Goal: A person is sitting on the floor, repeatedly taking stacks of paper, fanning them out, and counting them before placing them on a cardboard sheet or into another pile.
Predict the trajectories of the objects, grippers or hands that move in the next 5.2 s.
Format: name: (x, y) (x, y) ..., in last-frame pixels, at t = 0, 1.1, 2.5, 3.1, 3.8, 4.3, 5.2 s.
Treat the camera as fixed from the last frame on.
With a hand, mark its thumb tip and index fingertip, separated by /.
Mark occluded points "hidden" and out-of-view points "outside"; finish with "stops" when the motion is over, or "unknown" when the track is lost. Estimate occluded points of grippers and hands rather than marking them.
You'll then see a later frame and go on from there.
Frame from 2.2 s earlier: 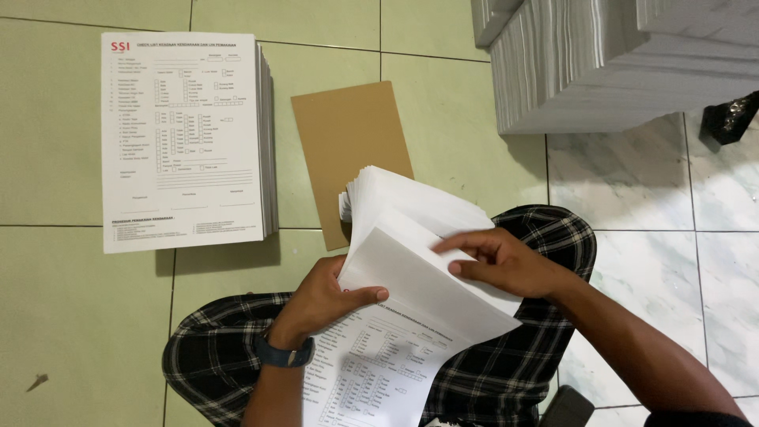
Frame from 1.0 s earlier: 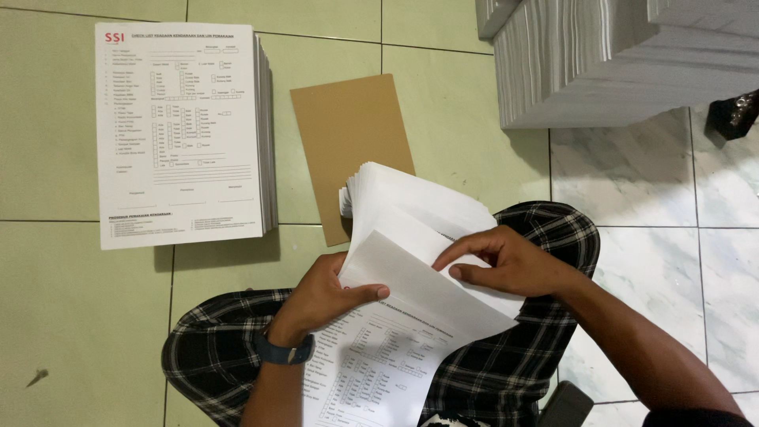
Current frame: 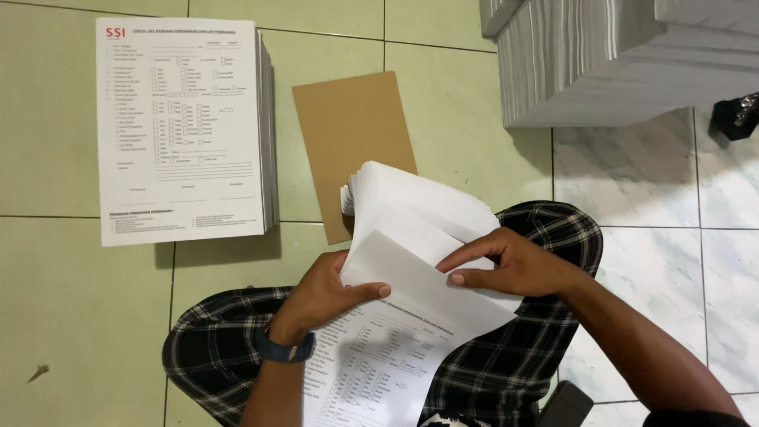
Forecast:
thick bundle of white printed forms: (417, 213) (418, 214) (398, 217) (546, 225) (541, 354) (573, 68) outside
thin bundle of white printed forms: (385, 336) (385, 336) (385, 370) (420, 388) (462, 363) (422, 324) (422, 324)
left hand: (394, 293)/(385, 285) (393, 291)/(383, 283) (370, 347)/(368, 319) (455, 357)/(420, 310) (476, 345)/(480, 321) (297, 275)/(321, 258) (360, 137)/(343, 120)
right hand: (459, 285)/(439, 277) (457, 284)/(439, 273) (451, 297)/(452, 294) (682, 400)/(607, 371) (725, 346)/(736, 329) (649, 57)/(655, 41) (481, 100)/(494, 75)

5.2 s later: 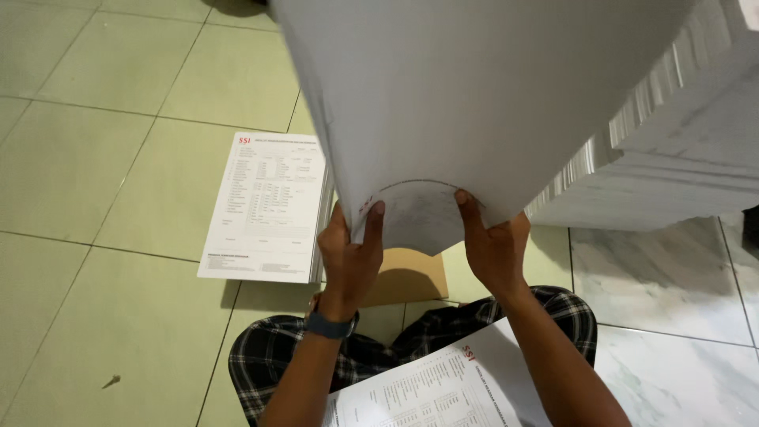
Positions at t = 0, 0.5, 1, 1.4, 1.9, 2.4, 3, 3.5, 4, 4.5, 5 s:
thick bundle of white printed forms: (451, 119) (411, 250) (411, 254) (412, 257) (420, 260) (414, 263) (468, 219) stops
brown cardboard sheet: (406, 276) (406, 276) (406, 276) (406, 276) (406, 276) (406, 276) (413, 236) (421, 232) (419, 235) (425, 232) (427, 230)
left hand: (380, 215)/(372, 205) (383, 266)/(362, 247) (376, 272)/(349, 250) (383, 283)/(357, 264) (387, 291)/(375, 280) (386, 297)/(369, 282) (389, 275)/(358, 258) (390, 281)/(366, 255) (379, 276)/(351, 259) (376, 263)/(361, 250) (398, 314)/(383, 263)
right hand: (461, 200)/(472, 186) (439, 273)/(452, 244) (436, 267)/(454, 240) (438, 281)/(453, 248) (439, 289)/(449, 262) (442, 283)/(439, 269) (501, 250)/(497, 250) (502, 250)/(506, 240) (501, 252)/(511, 237) (499, 252)/(508, 239) (495, 252)/(504, 238)

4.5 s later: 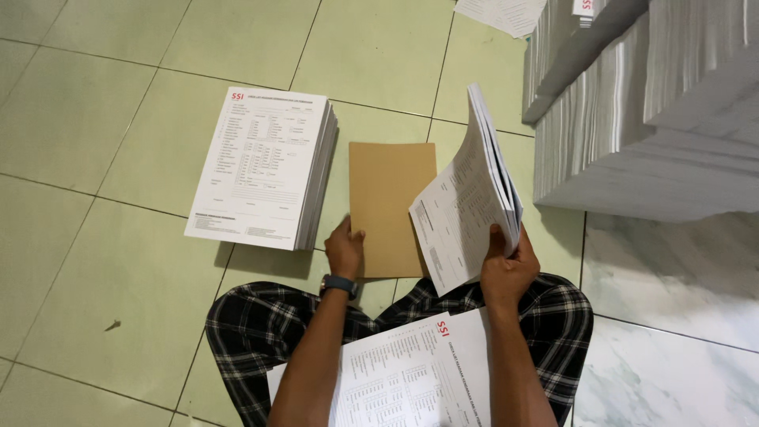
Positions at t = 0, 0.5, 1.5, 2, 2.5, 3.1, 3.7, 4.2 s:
thick bundle of white printed forms: (467, 199) (465, 200) (493, 188) (506, 189) (505, 190) (504, 190) (491, 186) (429, 213)
brown cardboard sheet: (391, 210) (389, 210) (389, 204) (388, 209) (388, 210) (386, 204) (385, 160) (360, 187)
left hand: (367, 235)/(353, 220) (386, 289)/(375, 236) (383, 269)/(383, 265) (379, 281)/(382, 274) (377, 284)/(382, 268) (362, 253)/(354, 245) (346, 222)/(349, 210) (379, 231)/(386, 207)
right hand: (494, 234)/(506, 220) (490, 234)/(501, 219) (505, 230)/(519, 223) (506, 232)/(524, 224) (504, 232)/(522, 225) (502, 230)/(519, 224) (494, 226)/(511, 217) (457, 232)/(462, 217)

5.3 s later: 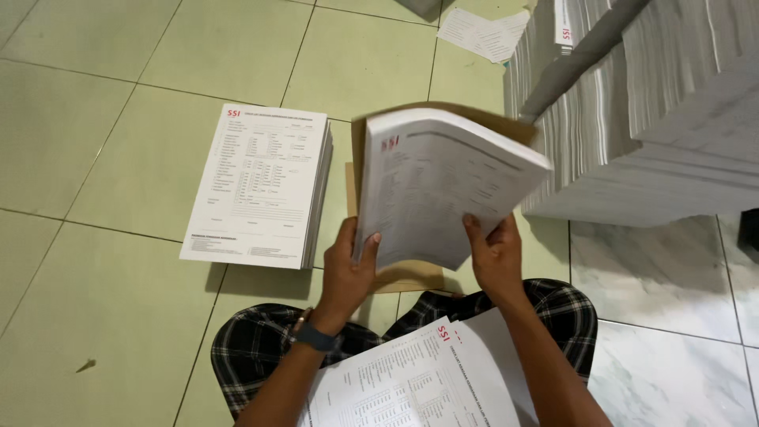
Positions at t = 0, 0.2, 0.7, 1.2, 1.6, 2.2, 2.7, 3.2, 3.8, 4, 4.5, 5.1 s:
thick bundle of white printed forms: (439, 190) (432, 204) (427, 228) (425, 232) (424, 232) (427, 238) (425, 236) (407, 214) (425, 224) (424, 223) (418, 228) (427, 218)
brown cardboard sheet: (445, 111) (438, 155) (419, 187) (423, 201) (432, 207) (432, 217) (427, 212) (427, 207) (427, 200) (425, 200) (418, 199) hidden
left hand: (376, 241)/(374, 229) (373, 241)/(370, 238) (389, 263)/(377, 254) (388, 256)/(372, 237) (387, 255)/(377, 244) (385, 263)/(364, 239) (387, 262)/(373, 245) (376, 243)/(379, 243) (368, 252)/(374, 240) (380, 247)/(370, 236) (374, 256)/(372, 244) (368, 257)/(366, 237)
right hand: (469, 230)/(485, 199) (469, 229)/(479, 200) (457, 251)/(469, 223) (450, 258)/(466, 224) (453, 250)/(463, 223) (450, 257)/(466, 226) (449, 253)/(467, 223) (452, 258)/(441, 244) (460, 244)/(467, 216) (454, 247)/(465, 221) (451, 249)/(457, 223) (457, 242)/(464, 225)

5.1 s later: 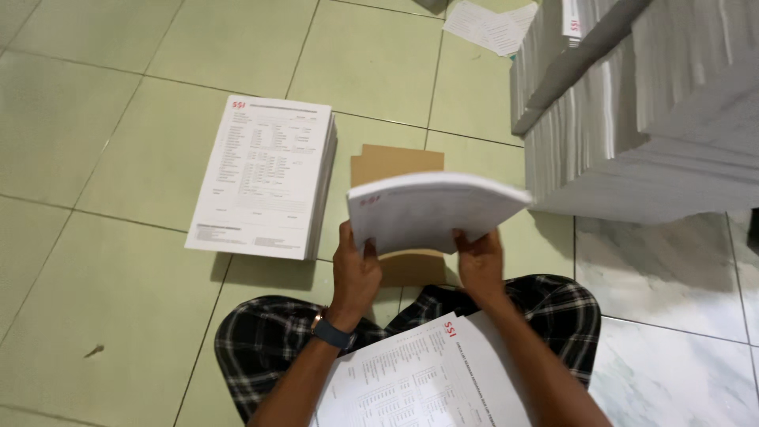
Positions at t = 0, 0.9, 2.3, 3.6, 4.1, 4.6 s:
thick bundle of white printed forms: (429, 211) (252, 167) (265, 178) stops
thin bundle of white printed forms: (417, 377) (417, 377) (417, 377) (439, 189) (420, 225) (421, 221)
left hand: (370, 248)/(368, 229) (198, 169)/(201, 136) (226, 194)/(194, 168) (403, 216)/(409, 211) (394, 234)/(382, 219) (390, 241)/(378, 226)
right hand: (459, 236)/(467, 218) (286, 179)/(304, 162) (352, 253)/(371, 234) (478, 229)/(486, 207) (457, 240)/(469, 217) (457, 245)/(469, 223)

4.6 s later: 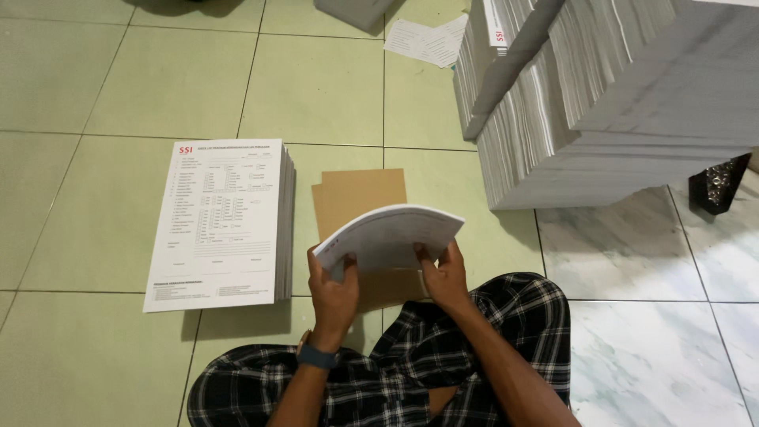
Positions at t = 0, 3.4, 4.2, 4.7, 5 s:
thin bundle of white printed forms: (387, 238) (502, 354) (463, 349) (383, 241) (373, 243)
additional bundle of white forms: hidden (666, 400) (500, 374) (382, 252) (372, 251)
left hand: (352, 267)/(338, 254) (464, 361)/(462, 331) (462, 375)/(465, 354) (349, 269)/(331, 287) (356, 271)/(320, 252)
right hand: (422, 259)/(429, 235) outside/(756, 384) (554, 345)/(616, 319) (421, 261)/(424, 239) (408, 264)/(418, 235)

